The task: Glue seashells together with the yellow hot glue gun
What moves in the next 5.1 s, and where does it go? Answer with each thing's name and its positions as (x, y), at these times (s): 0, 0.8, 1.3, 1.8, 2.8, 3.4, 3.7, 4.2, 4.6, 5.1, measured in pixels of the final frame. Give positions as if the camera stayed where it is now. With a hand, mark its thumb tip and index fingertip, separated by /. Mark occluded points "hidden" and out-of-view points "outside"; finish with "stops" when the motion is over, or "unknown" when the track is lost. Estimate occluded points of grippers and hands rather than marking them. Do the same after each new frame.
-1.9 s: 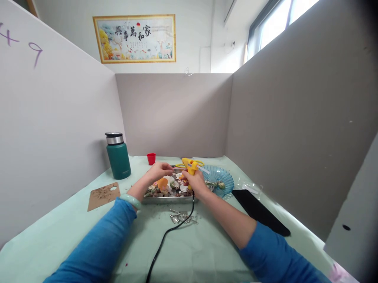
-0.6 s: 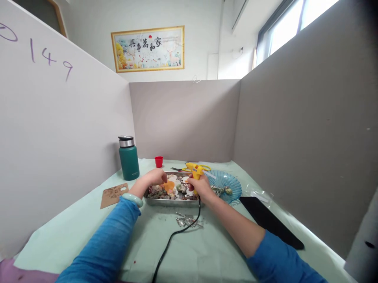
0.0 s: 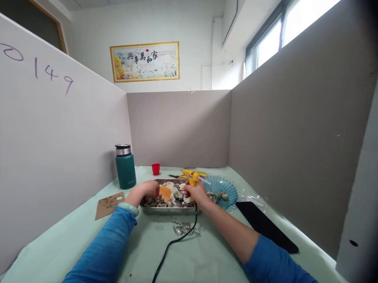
small white seashell: hidden (178, 181) (181, 185) (180, 181) (169, 173) stops
left hand: (154, 200)/(156, 197) (179, 188)/(177, 183) (182, 187)/(181, 183) (181, 182)/(177, 179) (171, 173)/(168, 172) (172, 173)/(169, 173) (172, 172)/(169, 172) (172, 173)/(169, 171) (172, 173)/(172, 170) (172, 173)/(170, 174)
right hand: (184, 187)/(187, 184) (182, 185)/(184, 183) (183, 184)/(185, 182) (183, 183)/(185, 182) (178, 184)/(180, 191) stops

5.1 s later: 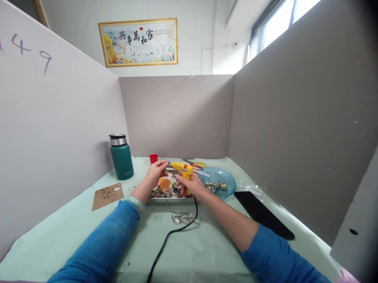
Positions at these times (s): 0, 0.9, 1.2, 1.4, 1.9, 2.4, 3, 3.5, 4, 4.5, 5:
yellow hot glue gun: (185, 170) (185, 170) (184, 170) (184, 170) (187, 168) (191, 166) stops
orange scallop shell: (165, 184) (165, 184) (165, 184) (165, 184) (165, 184) (165, 184) (165, 184) (165, 184) (166, 188) (155, 183) hidden
small white seashell: (168, 164) (168, 165) (168, 165) (166, 165) (168, 164) (179, 174) (181, 174) (181, 175) hidden hidden hidden
left hand: (170, 163)/(168, 164) (170, 163)/(169, 165) (170, 163)/(168, 164) (169, 162)/(168, 164) (169, 163)/(168, 164) (182, 176)/(176, 174) (183, 177)/(181, 176) (183, 174)/(180, 176) (171, 185)/(172, 179) (155, 179)/(158, 176) (166, 194)/(169, 190)
right hand: (176, 176)/(177, 180) (176, 176)/(178, 181) (175, 177)/(177, 181) (175, 179)/(177, 182) (178, 175)/(179, 178) (181, 173)/(184, 171) stops

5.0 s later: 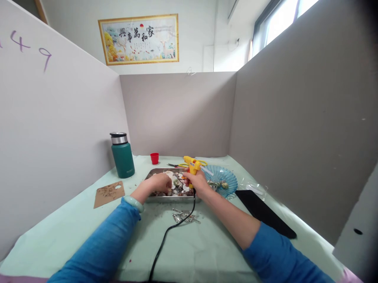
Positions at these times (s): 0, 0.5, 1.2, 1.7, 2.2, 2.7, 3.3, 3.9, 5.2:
left hand: (167, 192)/(170, 188) (166, 183)/(171, 181) (169, 188)/(171, 187) (173, 181)/(174, 182) (179, 173)/(178, 170) (181, 173)/(178, 171) (173, 190)/(173, 189) (170, 187)/(171, 189) (171, 181)/(170, 183)

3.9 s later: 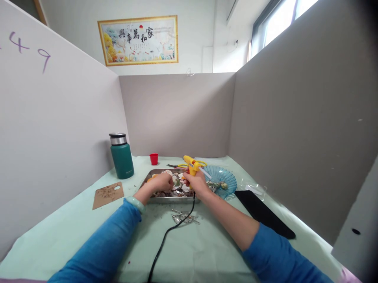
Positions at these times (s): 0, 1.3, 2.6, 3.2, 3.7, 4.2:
left hand: (170, 188)/(171, 189) (171, 182)/(169, 184) (169, 192)/(168, 189) (168, 191)/(173, 190) (173, 178)/(175, 178) (179, 177)/(177, 177)

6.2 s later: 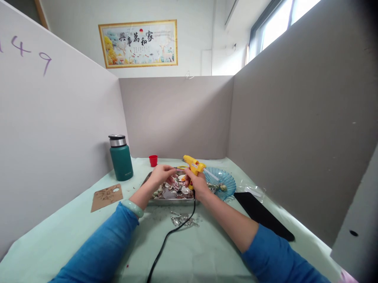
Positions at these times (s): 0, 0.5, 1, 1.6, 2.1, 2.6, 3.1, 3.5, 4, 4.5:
yellow hot glue gun: (194, 165) (188, 168) stops
small glued seashell piece: (179, 171) (171, 168) stops
left hand: (178, 172)/(176, 174) (172, 167)/(168, 167) stops
right hand: (185, 169)/(186, 172) (179, 173)/(181, 178) stops

